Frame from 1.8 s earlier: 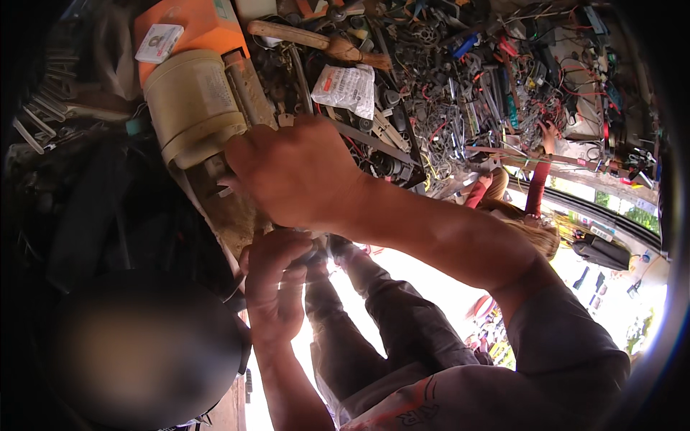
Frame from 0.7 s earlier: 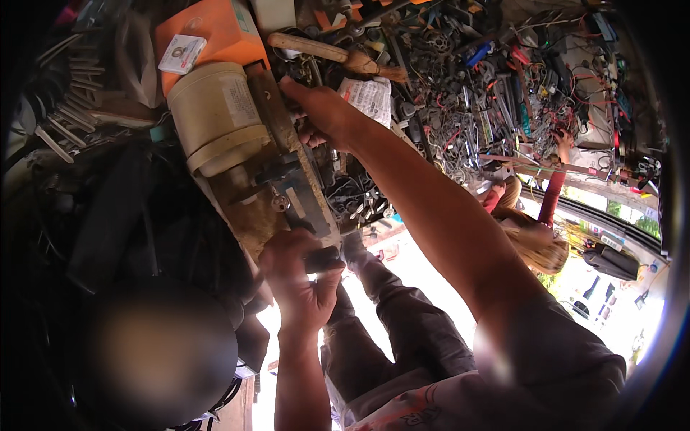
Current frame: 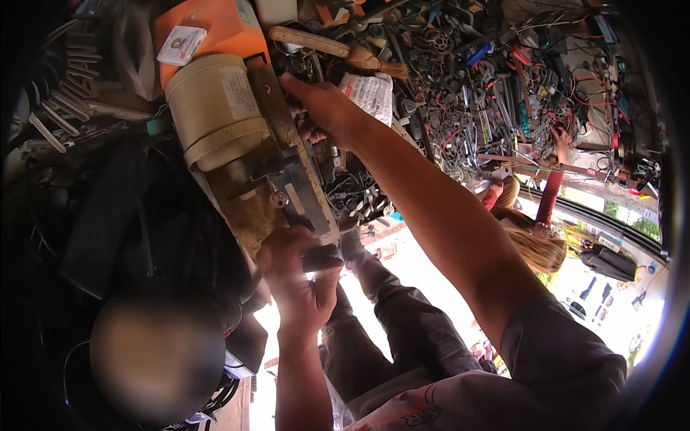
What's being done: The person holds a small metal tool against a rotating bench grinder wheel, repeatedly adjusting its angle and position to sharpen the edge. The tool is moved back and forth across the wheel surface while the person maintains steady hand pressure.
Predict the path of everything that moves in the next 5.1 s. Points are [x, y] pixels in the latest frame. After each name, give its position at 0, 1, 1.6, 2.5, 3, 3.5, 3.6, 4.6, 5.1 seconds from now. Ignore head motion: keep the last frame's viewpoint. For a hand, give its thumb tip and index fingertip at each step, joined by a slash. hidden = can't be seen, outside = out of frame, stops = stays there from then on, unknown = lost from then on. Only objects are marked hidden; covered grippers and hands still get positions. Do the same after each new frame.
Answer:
right hand: [284, 74]/[285, 113] [330, 136]/[316, 144] [329, 152]/[311, 155] [319, 173]/[312, 157] [318, 176]/[310, 153] [325, 176]/[313, 152] [327, 176]/[315, 152] [348, 171]/[328, 139] [347, 176]/[327, 140]

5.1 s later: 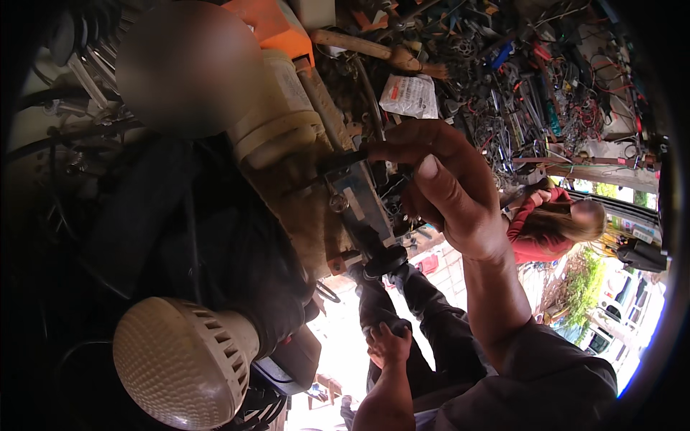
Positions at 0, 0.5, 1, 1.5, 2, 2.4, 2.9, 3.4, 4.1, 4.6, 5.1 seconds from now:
right hand: [420, 156]/[390, 128] [413, 167]/[391, 141] [417, 165]/[393, 136] [419, 166]/[390, 138] [411, 186]/[393, 147] [407, 198]/[387, 153] [409, 199]/[388, 154] [405, 208]/[389, 156] [399, 215]/[389, 159] [399, 222]/[387, 170] [397, 322]/[402, 317]

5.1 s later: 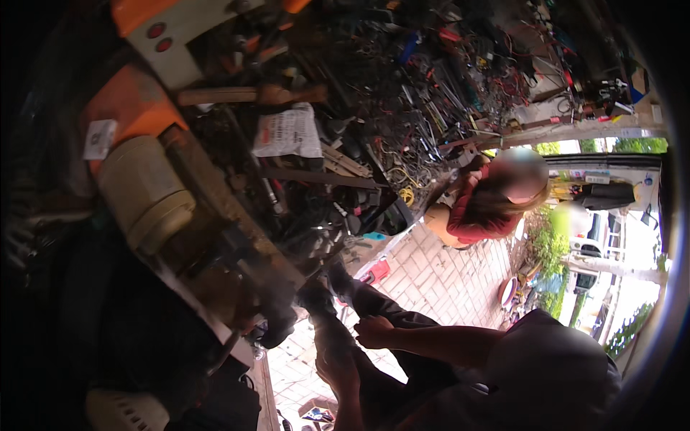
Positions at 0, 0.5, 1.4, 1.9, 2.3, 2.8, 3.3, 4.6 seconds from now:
left hand: [346, 348]/[332, 340] [446, 341]/[447, 333] [337, 245]/[349, 247] [339, 247]/[343, 250] [337, 244]/[346, 249] [344, 288]/[354, 288] [287, 353]/[289, 343] [248, 277]/[237, 273]
right hand: [357, 339]/[361, 333] [361, 344]/[360, 341] [379, 272]/[374, 273] [382, 273]/[376, 273] [379, 266]/[374, 267] [382, 252]/[378, 249] [298, 259]/[296, 247] [229, 303]/[221, 290]

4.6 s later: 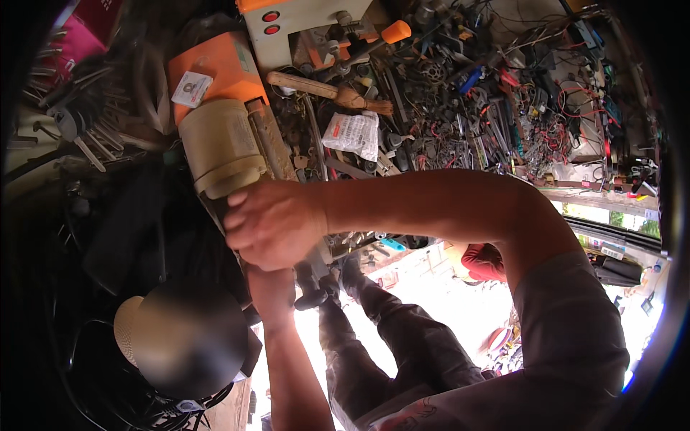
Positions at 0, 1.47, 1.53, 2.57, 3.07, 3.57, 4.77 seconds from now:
round-headed metal key: hidden [255, 243] [259, 243] [250, 244] hidden hidden [373, 279]
silver key: hidden hidden hidden hidden [427, 261] [434, 258] [387, 292]
left hand: [282, 245]/[272, 239] [253, 243]/[251, 230] [253, 243]/[250, 230] [247, 242]/[239, 233] [310, 308]/[310, 293] [370, 247]/[371, 252] [372, 291]/[374, 294]
right hand: [267, 259]/[265, 246] [378, 239]/[388, 233] [378, 238]/[388, 233] [374, 239]/[379, 239] [426, 259]/[423, 267] [437, 267]/[435, 273] [392, 292]/[385, 295]

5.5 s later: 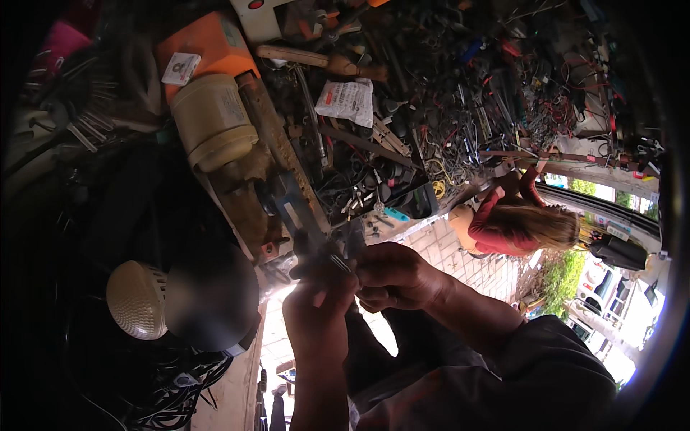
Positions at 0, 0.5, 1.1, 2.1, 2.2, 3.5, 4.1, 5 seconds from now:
round-headed metal key: [339, 264] [272, 253] hidden [268, 208] [269, 208] [267, 194] stops
silver key: [350, 266] [352, 245] [354, 220] [374, 207] stops
key machine sliding carriage with black knobs: [292, 214] [292, 214] [292, 214] [292, 222] [293, 222] [292, 222] [290, 215] [281, 203]
left hand: [345, 279]/[344, 262] [291, 263]/[284, 249] [278, 206]/[268, 197] [281, 206]/[276, 194] [281, 205]/[275, 194] [321, 271]/[259, 240] [326, 269]/[265, 235] [322, 255]/[267, 233]
right hand: [362, 273]/[358, 279] [345, 274]/[343, 272] [353, 236]/[353, 234] [284, 202]/[259, 190] [285, 201]/[259, 191] [278, 204]/[272, 180] [267, 200]/[269, 184] [266, 175]/[262, 156]

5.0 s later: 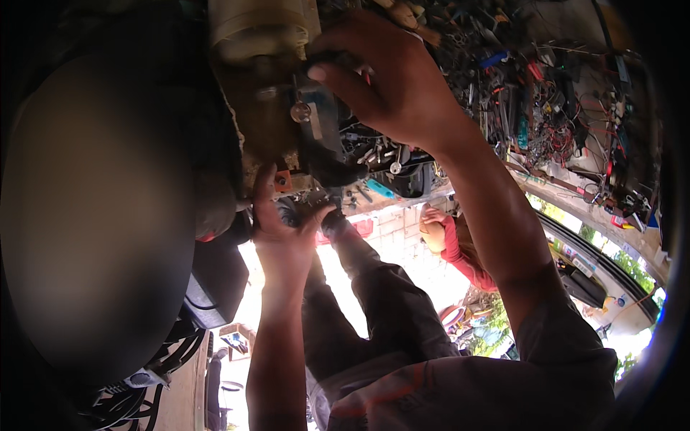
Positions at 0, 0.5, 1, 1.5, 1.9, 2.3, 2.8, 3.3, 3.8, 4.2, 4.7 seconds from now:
key machine sliding carriage with black knobs: [320, 122] [321, 122] [322, 118] [322, 118] [323, 118] [324, 115] [320, 118] [318, 117] [318, 117] [318, 117] [328, 149]
left hand: [328, 207]/[271, 166] [326, 204]/[266, 165] [329, 204]/[264, 168] [283, 141]/[251, 88] [277, 140]/[254, 88] [316, 208]/[260, 169] [323, 211]/[260, 162] [330, 206]/[257, 163] [280, 154]/[275, 137] [299, 137]/[283, 110] [306, 125]/[288, 113]
right hand: [318, 78]/[321, 54] [317, 68]/[317, 42] [310, 72]/[316, 49] [308, 78]/[314, 56] [302, 78]/[306, 58] [320, 62]/[323, 38] [345, 58]/[347, 42] [356, 23]/[340, 25] [376, 3]/[335, 17] [302, 14]/[307, 44] [293, 76]/[331, 69]

